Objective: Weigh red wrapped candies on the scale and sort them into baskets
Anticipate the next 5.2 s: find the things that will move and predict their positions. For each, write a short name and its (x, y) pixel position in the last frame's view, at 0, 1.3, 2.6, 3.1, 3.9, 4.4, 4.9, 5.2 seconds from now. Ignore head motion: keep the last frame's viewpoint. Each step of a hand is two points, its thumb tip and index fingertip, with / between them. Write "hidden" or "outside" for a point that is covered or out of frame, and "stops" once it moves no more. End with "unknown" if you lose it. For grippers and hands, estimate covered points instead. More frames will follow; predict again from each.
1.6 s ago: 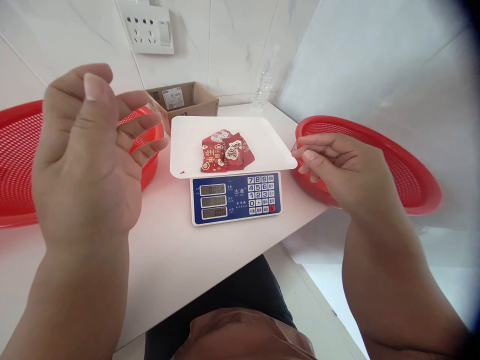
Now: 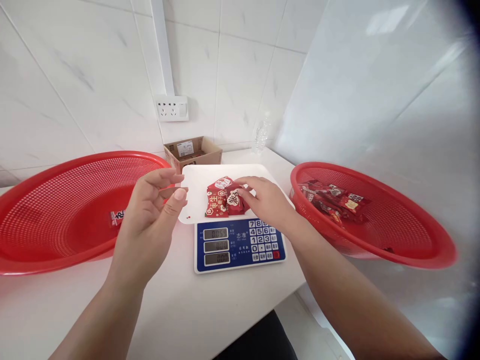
dark red nougat candy with white label: (234, 200) (301, 200) (259, 252) (276, 236) (295, 217) (246, 221) (296, 212) (319, 207)
left hand: (183, 191)/(178, 175) (198, 201)/(197, 184) (247, 256)/(242, 267) (99, 227)/(93, 199) (140, 241)/(144, 213) (154, 225)/(144, 194) (243, 196)/(230, 176) (251, 191)/(235, 181)
right hand: (242, 189)/(232, 184) (310, 206)/(317, 202) (251, 255)/(241, 265) unknown

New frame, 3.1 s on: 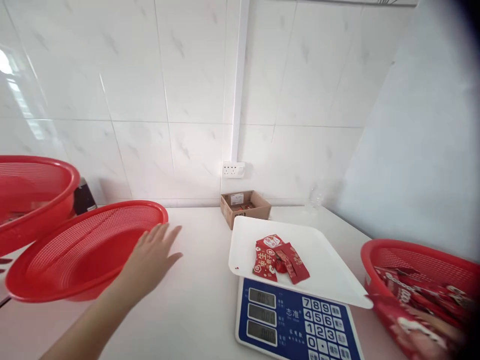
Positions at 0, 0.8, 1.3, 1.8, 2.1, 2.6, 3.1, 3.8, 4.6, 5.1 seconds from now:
dark red nougat candy with white label: (342, 328) (373, 314) (301, 293) (374, 307) (420, 315) (437, 318) (448, 324) (434, 316) hidden hidden
red packet with gold characters: (265, 264) (265, 264) (265, 264) (265, 264) (265, 264) (265, 264) (265, 264) (266, 263) (229, 228) (155, 268)
red packet with white cartoon: (271, 243) (271, 243) (271, 243) (271, 243) (271, 243) (271, 243) (271, 243) (281, 249) (227, 214) (187, 241)
plain red wrapped candy: (293, 262) (293, 262) (293, 262) (294, 264) (295, 265) (284, 243) (215, 209) (171, 254) stops
left hand: (179, 252)/(180, 230) (200, 275)/(205, 250) (216, 264)/(211, 235) (297, 262)/(282, 235) (306, 258)/(288, 241) (293, 241)/(283, 236) (231, 206)/(226, 206) (286, 262)/(272, 233) (238, 219)/(228, 210) (212, 194)/(189, 162)

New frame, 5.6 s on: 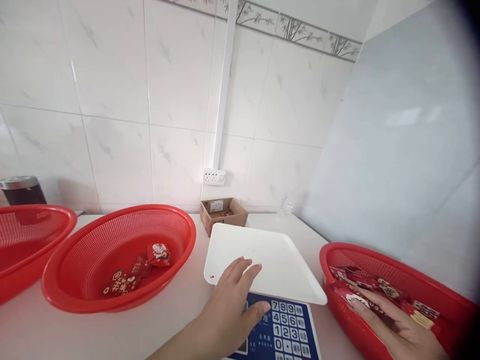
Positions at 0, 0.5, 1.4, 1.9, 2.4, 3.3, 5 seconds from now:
dark red nougat candy with white label: (360, 301) (262, 263) (245, 263) stops
small orange-red candy: hidden hidden hidden hidden (385, 316) (264, 277) (265, 274)
left hand: (263, 304)/(259, 265) (247, 285)/(248, 256) (247, 291)/(245, 265) (251, 297)/(249, 266) (249, 292)/(244, 263) (243, 289)/(245, 272) (239, 283)/(241, 268)
right hand: (350, 296)/(344, 285) (259, 259)/(261, 260) (312, 262)/(306, 255) (385, 324)/(384, 320) (400, 332)/(390, 321) (256, 259)/(253, 256) (375, 304)/(377, 298)

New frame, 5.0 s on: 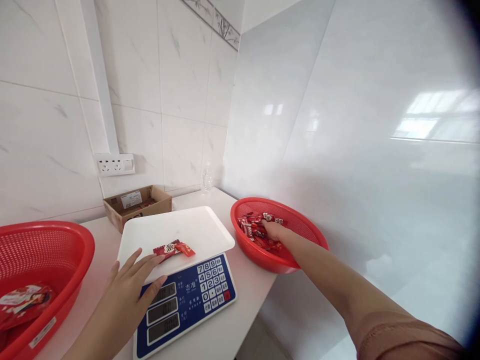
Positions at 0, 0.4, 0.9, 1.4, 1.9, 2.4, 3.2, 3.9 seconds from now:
orange-red packet with gold print: hidden (265, 227) (261, 209) (184, 228) (159, 240) (175, 234) stops
left hand: (160, 275)/(164, 257) (163, 274)/(165, 256) (165, 276)/(169, 257) (174, 288)/(175, 265) (174, 291)/(175, 267) (171, 291)/(175, 267) stops
right hand: (261, 232)/(262, 227) (266, 230)/(267, 229) (272, 206)/(265, 203) (194, 227)/(191, 222) (160, 203)/(150, 180) (183, 235)/(177, 232) (188, 259)/(182, 250) (185, 252)/(187, 251)

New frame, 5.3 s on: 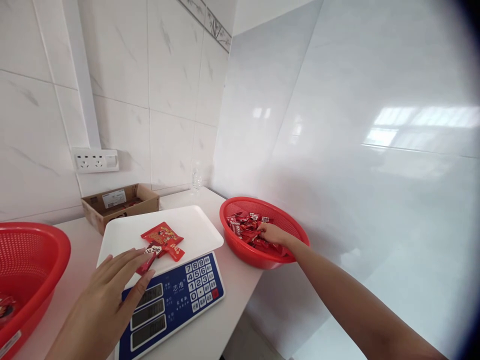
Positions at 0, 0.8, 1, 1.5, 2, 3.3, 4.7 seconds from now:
red and black wrapped candy: (256, 238) (170, 242) (166, 250) (164, 255) stops
left hand: (146, 275)/(151, 252) (133, 267)/(138, 252) (135, 268)/(139, 252) (106, 259)/(109, 248) (97, 260)/(98, 246) (137, 280)/(127, 233) outside
right hand: (261, 232)/(257, 234) (172, 236)/(171, 240) (162, 244)/(158, 250) (203, 226)/(199, 219) (233, 264)/(231, 258) (227, 279)/(229, 275) (226, 279)/(228, 275)

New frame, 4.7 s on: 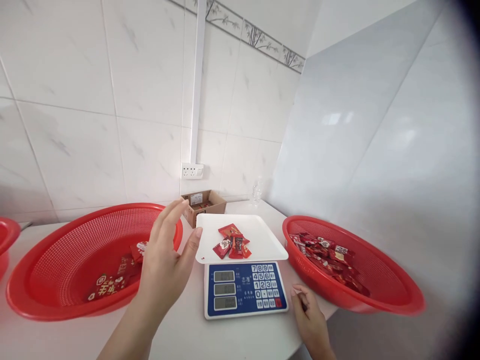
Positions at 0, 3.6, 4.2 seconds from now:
left hand: (197, 227)/(187, 201) (132, 218)/(131, 217) (241, 249)/(241, 235)
right hand: (292, 288)/(292, 286) (286, 263)/(280, 259) (246, 241)/(238, 231)

